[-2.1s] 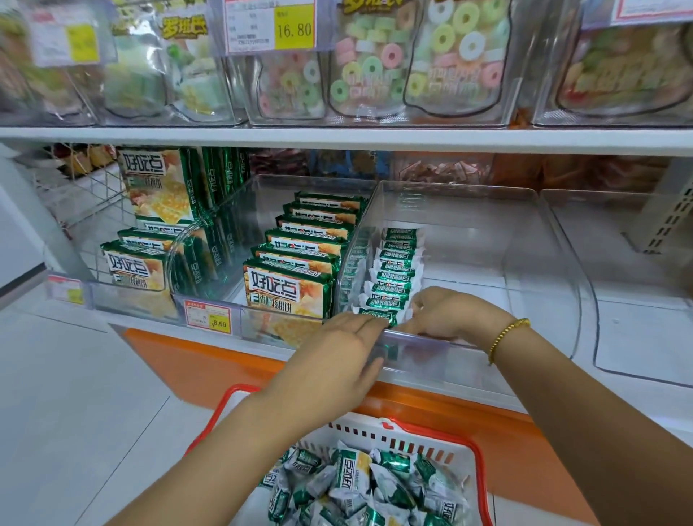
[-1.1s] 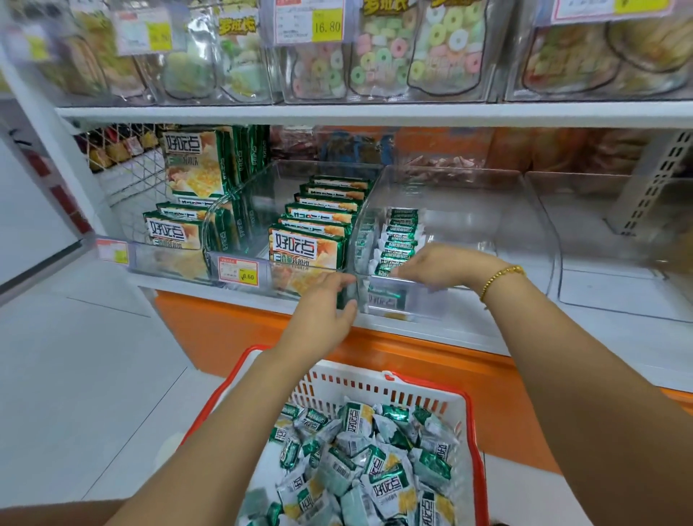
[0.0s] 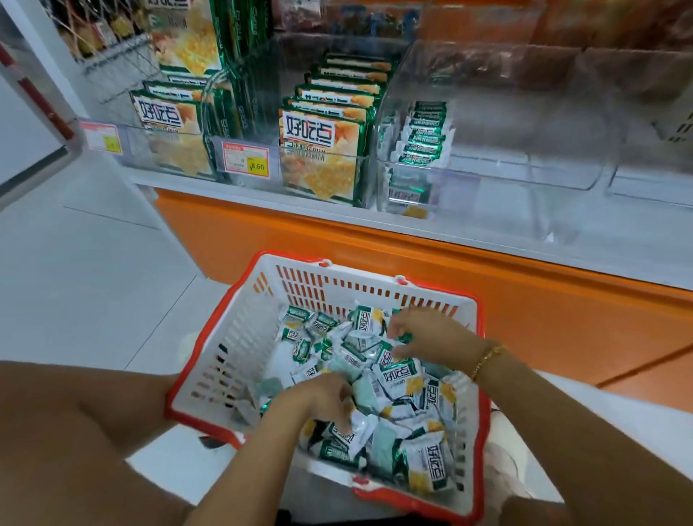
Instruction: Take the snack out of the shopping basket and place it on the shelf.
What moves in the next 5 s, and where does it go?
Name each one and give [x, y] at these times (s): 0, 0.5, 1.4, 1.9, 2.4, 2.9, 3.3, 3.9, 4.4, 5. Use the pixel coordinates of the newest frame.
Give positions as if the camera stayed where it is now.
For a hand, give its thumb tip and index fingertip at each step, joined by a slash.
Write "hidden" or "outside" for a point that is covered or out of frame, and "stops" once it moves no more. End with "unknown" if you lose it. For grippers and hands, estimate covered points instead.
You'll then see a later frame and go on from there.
pair of green and white snack packets: hidden [399, 347] [389, 231] [488, 96] [480, 136] [474, 137] [476, 126] stops
pair of green and white snack packets: hidden hidden hidden hidden hidden hidden hidden [414, 335] [405, 301] [359, 292]
left hand: [351, 433]/[346, 401] [364, 413]/[355, 391] [406, 252]/[384, 199] [464, 99]/[453, 75] [461, 169]/[454, 125] [465, 130]/[455, 110] [367, 263]/[360, 286] [398, 363]/[381, 349] [377, 342]/[362, 356] [342, 297]/[350, 302]
right hand: [387, 352]/[389, 337] [403, 363]/[394, 336] [394, 254]/[363, 187] [482, 98]/[494, 94] [479, 142]/[495, 114] [480, 118]/[506, 102] [419, 209]/[443, 219] [421, 344]/[424, 324] [412, 299]/[406, 300] [380, 275]/[361, 286]

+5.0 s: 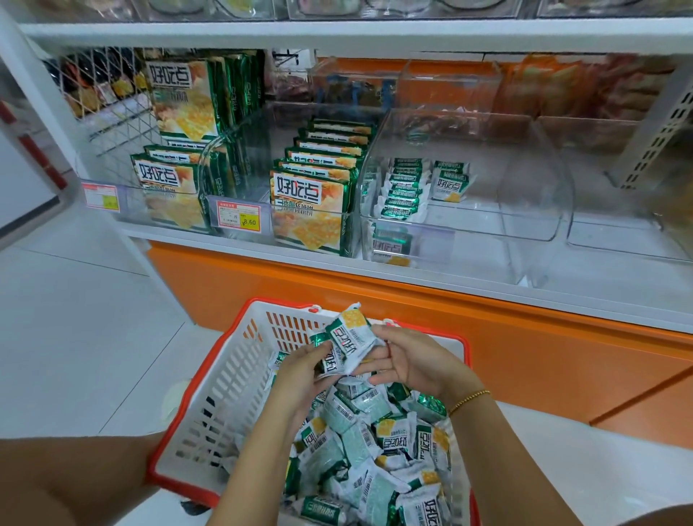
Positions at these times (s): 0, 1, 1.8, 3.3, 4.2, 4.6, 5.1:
pair of green and white snack packets: [346, 339] [442, 157] [442, 194] [442, 187] stops
pair of green and white snack packets: hidden hidden hidden [368, 393] [368, 306] [406, 222] [464, 170]
left hand: [330, 346]/[338, 350] [436, 167]/[419, 128] [421, 203]/[411, 224] [363, 388]/[368, 386] [345, 289]/[360, 295] [405, 239]/[387, 201] [419, 196]/[410, 196]
right hand: [365, 324]/[348, 334] [450, 183]/[447, 153] [444, 209]/[460, 181] [392, 359]/[398, 365] [355, 313]/[374, 281] [405, 228]/[384, 164] [463, 194]/[463, 154]

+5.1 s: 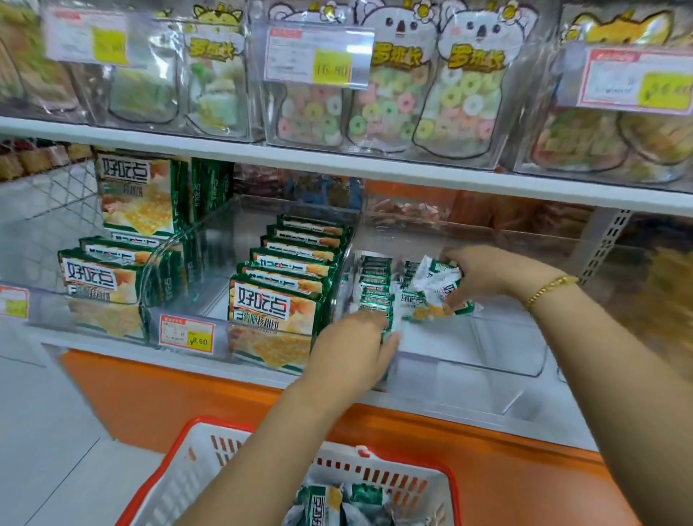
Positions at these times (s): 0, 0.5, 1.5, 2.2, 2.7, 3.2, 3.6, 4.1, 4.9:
pair of green and white snack packets: [442, 285] [422, 317] [419, 325] [418, 320] stops
pair of green and white snack packets: hidden hidden hidden hidden outside outside [331, 472] [309, 432] [357, 392]
left hand: [400, 320]/[389, 314] [393, 331]/[378, 356] [400, 358]/[392, 351] [294, 501]/outside outside outside [306, 513]/[315, 483] [297, 484]/[303, 443] [374, 424]/[347, 354]
right hand: [443, 311]/[439, 266] [415, 333]/[420, 287] [420, 330]/[427, 311] [372, 357]/[411, 375] outside outside [358, 461]/[345, 462] [345, 428]/[342, 440] [357, 449]/[315, 341]

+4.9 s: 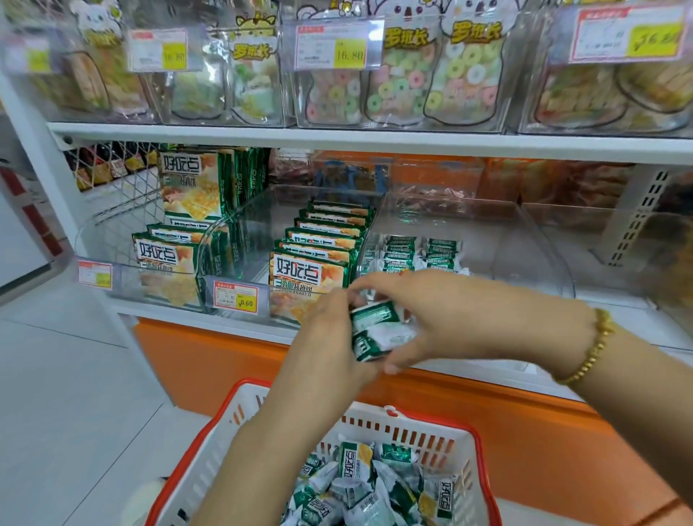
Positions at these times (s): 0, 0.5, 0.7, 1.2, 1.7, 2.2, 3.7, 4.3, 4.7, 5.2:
pair of green and white snack packets: [379, 330] [458, 268] [446, 302] [446, 300] [448, 311] stops
pair of green and white snack packets: hidden hidden hidden hidden hidden hidden outside [383, 416] [393, 366] [402, 329]
left hand: [394, 356]/[370, 298] [426, 282]/[412, 244] [429, 294]/[410, 310] [428, 306]/[411, 314] [427, 306]/[411, 314] [425, 308]/[409, 315] outside [335, 415]/[361, 415] [372, 380]/[373, 371] [406, 308]/[399, 309]
right hand: [378, 368]/[342, 285] [460, 291]/[469, 265] [447, 316]/[449, 290] [451, 311]/[451, 284] [448, 321]/[456, 290] [431, 317]/[439, 273] outside/[448, 524] [408, 417]/[401, 402] [414, 354]/[395, 342] [406, 332]/[400, 297]

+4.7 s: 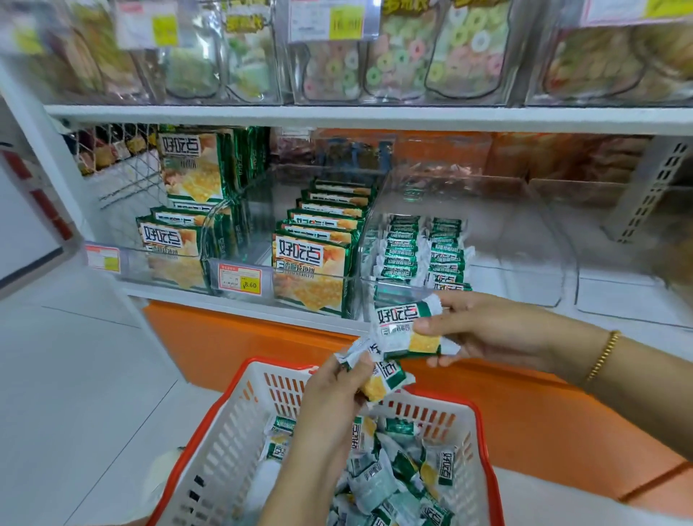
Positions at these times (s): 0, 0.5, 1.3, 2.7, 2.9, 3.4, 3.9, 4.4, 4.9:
pair of green and white snack packets: [394, 345] [402, 310] [486, 280] [456, 312] [440, 315] [443, 312] stops
pair of green and white snack packets: hidden hidden hidden hidden hidden hidden outside [478, 497] [452, 484]
left hand: [373, 358]/[375, 350] [405, 290]/[399, 290] [439, 293]/[445, 281] [435, 282]/[447, 265] [425, 274]/[457, 269] [365, 348]/[361, 379] outside outside [424, 468]/[425, 473]
right hand: [413, 334]/[396, 322] [405, 313]/[401, 278] [500, 291]/[481, 254] [475, 302]/[477, 294] [470, 303]/[463, 296] [408, 344]/[437, 356] outside [467, 488]/[464, 469] [465, 456]/[439, 448]

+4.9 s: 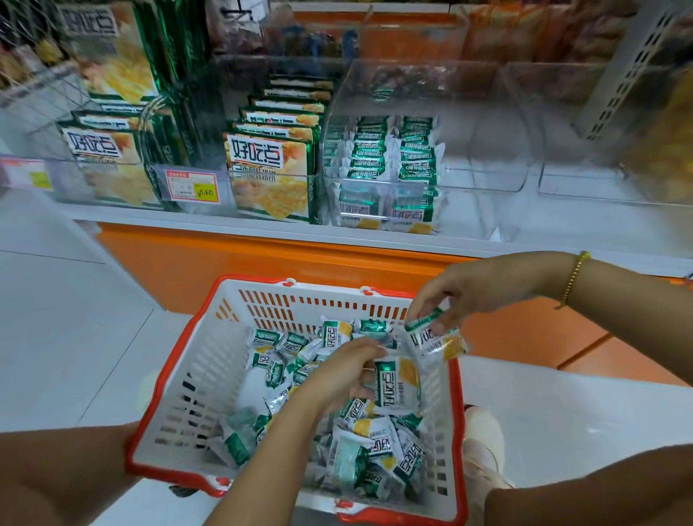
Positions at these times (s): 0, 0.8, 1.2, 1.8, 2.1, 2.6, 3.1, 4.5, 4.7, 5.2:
pair of green and white snack packets: [417, 358] [422, 270] [440, 138] [458, 109] [453, 127] [451, 143] [452, 137] [456, 145] stops
green and white snack packet: hidden hidden hidden hidden hidden hidden hidden [372, 454] [376, 428] [344, 294]
green and white snack packet: hidden hidden hidden hidden hidden hidden hidden [335, 460] [327, 432] [310, 300]
left hand: [393, 350]/[394, 354] [423, 294]/[421, 258] [443, 150]/[414, 118] [443, 153]/[426, 129] [431, 155]/[418, 131] [425, 154]/[411, 128] [431, 160]/[434, 135] [355, 445]/[333, 423] [335, 412]/[325, 407] [321, 307]/[320, 273]
right hand: [429, 331]/[405, 328] [412, 272]/[391, 248] [428, 165]/[425, 144] [459, 128]/[469, 108] [453, 140]/[463, 121] [462, 137]/[455, 121] [433, 121]/[445, 130] [371, 461]/[395, 444] [376, 425]/[396, 414] [350, 293]/[333, 292]

